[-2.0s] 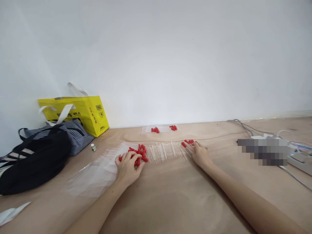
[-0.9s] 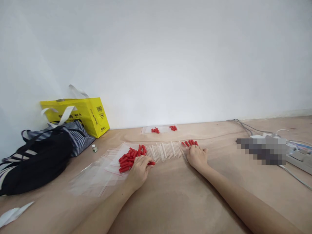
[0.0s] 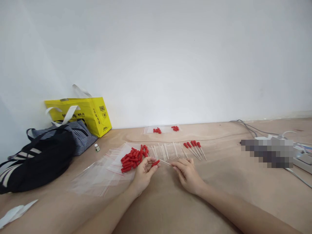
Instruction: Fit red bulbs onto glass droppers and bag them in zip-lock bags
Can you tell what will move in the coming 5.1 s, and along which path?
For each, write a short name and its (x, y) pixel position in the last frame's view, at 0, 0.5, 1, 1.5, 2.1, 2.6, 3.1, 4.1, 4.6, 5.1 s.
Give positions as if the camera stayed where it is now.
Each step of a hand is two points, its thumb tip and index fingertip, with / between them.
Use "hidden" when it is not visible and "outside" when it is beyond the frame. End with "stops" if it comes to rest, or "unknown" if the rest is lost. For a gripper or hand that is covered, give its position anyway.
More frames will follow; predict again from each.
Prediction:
red rubber bulb: (156, 163) (154, 166) (159, 171) (161, 172) (187, 140) (186, 145) stops
glass dropper tube: (166, 162) (165, 166) (167, 170) (168, 171) (192, 146) hidden hidden hidden (193, 153) (193, 153)
glass dropper tube: hidden hidden hidden hidden hidden hidden hidden hidden (170, 159) (166, 167)
left hand: (159, 165)/(156, 162) (157, 166)/(159, 165) (161, 171)/(162, 174) (163, 172)/(165, 174) (153, 165)/(152, 155) (149, 163)/(147, 156) (141, 156)/(137, 154) (161, 170)/(163, 168) (159, 167)/(162, 168) (159, 167)/(161, 169)
right hand: (176, 168)/(170, 168) (175, 171)/(165, 167) (182, 171)/(169, 170) (177, 171)/(170, 172) (194, 148)/(192, 146) (194, 148)/(194, 149) (186, 153)/(188, 155) (191, 155)/(189, 153) (181, 163)/(173, 158) (175, 170)/(168, 171)

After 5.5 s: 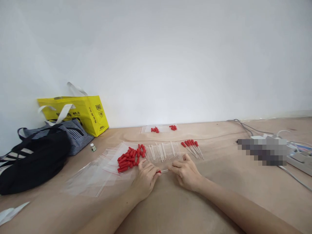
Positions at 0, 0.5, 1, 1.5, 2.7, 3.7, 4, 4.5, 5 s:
red rubber bulb: (159, 172) (160, 174) (158, 169) (183, 142) (184, 144) stops
glass dropper tube: (165, 171) (165, 173) (166, 168) (188, 147) hidden (191, 152) stops
red rubber bulb: hidden hidden hidden hidden hidden (154, 171) (154, 170) (158, 174) (159, 175)
glass dropper tube: hidden hidden hidden hidden hidden (166, 166) (162, 169) (165, 173) (165, 175)
left hand: (159, 171)/(161, 176) (160, 174)/(162, 178) (160, 170)/(161, 171) (153, 167)/(153, 157) (143, 154)/(140, 154) (156, 172)/(157, 172) (156, 171)/(157, 171) (157, 173)/(159, 176) (159, 175)/(160, 179)
right hand: (179, 171)/(171, 173) (173, 173)/(168, 176) (172, 168)/(169, 171) (189, 148)/(187, 147) (179, 149)/(181, 151) (176, 171)/(167, 168) (171, 173)/(164, 172) (172, 173)/(168, 175) (173, 175)/(171, 180)

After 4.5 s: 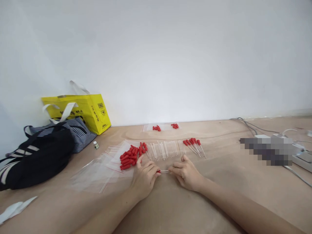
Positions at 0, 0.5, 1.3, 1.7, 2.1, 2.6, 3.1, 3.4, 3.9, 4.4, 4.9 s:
red rubber bulb: (158, 172) (160, 173) (160, 169) (160, 171) (183, 139) (185, 143) stops
glass dropper tube: (165, 171) (166, 172) (167, 168) (166, 171) (187, 145) hidden hidden hidden (190, 150) stops
red rubber bulb: hidden hidden hidden hidden hidden hidden hidden (147, 144) (157, 166) (156, 168) (158, 172)
glass dropper tube: hidden hidden hidden hidden hidden hidden hidden (179, 144) (169, 164) (164, 168) (165, 172)
left hand: (158, 171)/(160, 174) (160, 173)/(161, 176) (159, 170)/(162, 169) (155, 169)/(162, 171) (151, 166)/(152, 154) (139, 155)/(138, 151) (149, 145)/(144, 147) (147, 144)/(146, 145) (154, 169)/(159, 166) (157, 168)/(159, 170) (160, 171)/(160, 175)
right hand: (173, 171)/(169, 173) (173, 173)/(172, 177) (172, 168)/(169, 170) (170, 172)/(169, 173) (188, 147)/(187, 147) (189, 145)/(190, 146) (184, 147)/(184, 148) (183, 145)/(184, 148) (175, 168)/(169, 167) (171, 172)/(165, 171) (176, 174)/(166, 173)

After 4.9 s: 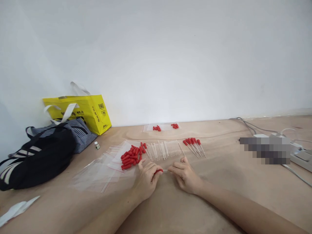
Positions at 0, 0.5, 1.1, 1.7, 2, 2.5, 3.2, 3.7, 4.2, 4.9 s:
red rubber bulb: (160, 171) (159, 173) (170, 147) (184, 142) (181, 143) stops
glass dropper tube: (166, 171) (166, 172) (178, 150) (187, 148) (187, 148) (188, 149) stops
red rubber bulb: hidden hidden hidden hidden hidden (145, 137) (160, 173) (157, 168) (160, 173) (160, 171)
left hand: (161, 170)/(162, 174) (162, 172)/(163, 176) (155, 165)/(153, 152) (146, 159)/(145, 156) (144, 142)/(144, 143) (147, 140)/(147, 139) (160, 173)/(163, 173) (159, 169)/(160, 170) (161, 173)/(162, 177) (162, 173)/(163, 174)
right hand: (177, 173)/(168, 173) (175, 172)/(167, 174) (184, 156)/(176, 152) (187, 148)/(186, 149) (183, 147)/(185, 149) (184, 146)/(186, 147) (177, 170)/(171, 171) (174, 169)/(169, 171) (177, 172)/(172, 176) (172, 171)/(168, 173)

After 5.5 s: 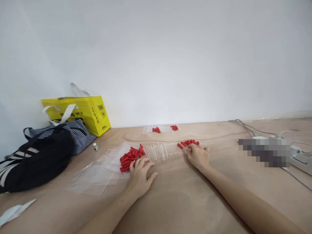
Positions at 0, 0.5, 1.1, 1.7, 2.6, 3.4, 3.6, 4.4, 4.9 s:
red rubber bulb: hidden hidden (140, 151) (150, 160) (158, 170) (159, 175) (160, 176) (163, 157) (181, 145)
glass dropper tube: hidden hidden hidden (177, 142) (167, 169) (166, 175) (166, 175) (172, 162) (187, 150)
left hand: (154, 173)/(154, 167) (143, 156)/(142, 154) (142, 149)/(142, 151) (151, 163)/(151, 164) (158, 172)/(160, 173) (161, 175)/(162, 178) (161, 177)/(163, 181) (155, 168)/(156, 158) (151, 166)/(147, 163)
right hand: (188, 149)/(188, 150) (184, 147)/(185, 150) (179, 148)/(179, 150) (181, 147)/(180, 148) (175, 170)/(171, 173) (176, 175)/(169, 177) (175, 176)/(169, 178) (178, 165)/(172, 162) (191, 147)/(191, 149)

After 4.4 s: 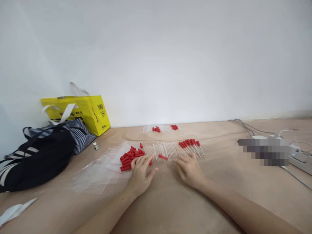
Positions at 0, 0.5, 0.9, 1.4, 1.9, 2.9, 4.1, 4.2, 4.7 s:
red rubber bulb: (163, 157) (181, 144) (179, 145) hidden hidden hidden hidden hidden hidden
glass dropper tube: (172, 161) (187, 150) hidden hidden hidden hidden hidden hidden hidden
red rubber bulb: (151, 162) (151, 162) (151, 162) (150, 159) (155, 165) (158, 168) (162, 175) (162, 175) (159, 171)
glass dropper tube: hidden hidden hidden hidden (174, 145) (167, 167) (166, 174) (166, 174) (165, 170)
left hand: (156, 168)/(156, 157) (151, 165)/(147, 162) (149, 163)/(146, 164) (153, 161)/(148, 161) (152, 167)/(152, 167) (158, 168)/(160, 170) (162, 174)/(164, 178) (162, 173)/(165, 177) (161, 169)/(162, 171)
right hand: (178, 164)/(172, 161) (191, 147)/(191, 149) (185, 148)/(184, 150) (177, 147)/(180, 148) (177, 146)/(179, 149) (174, 171)/(169, 171) (175, 175)/(169, 176) (174, 175)/(168, 176) (171, 171)/(167, 171)

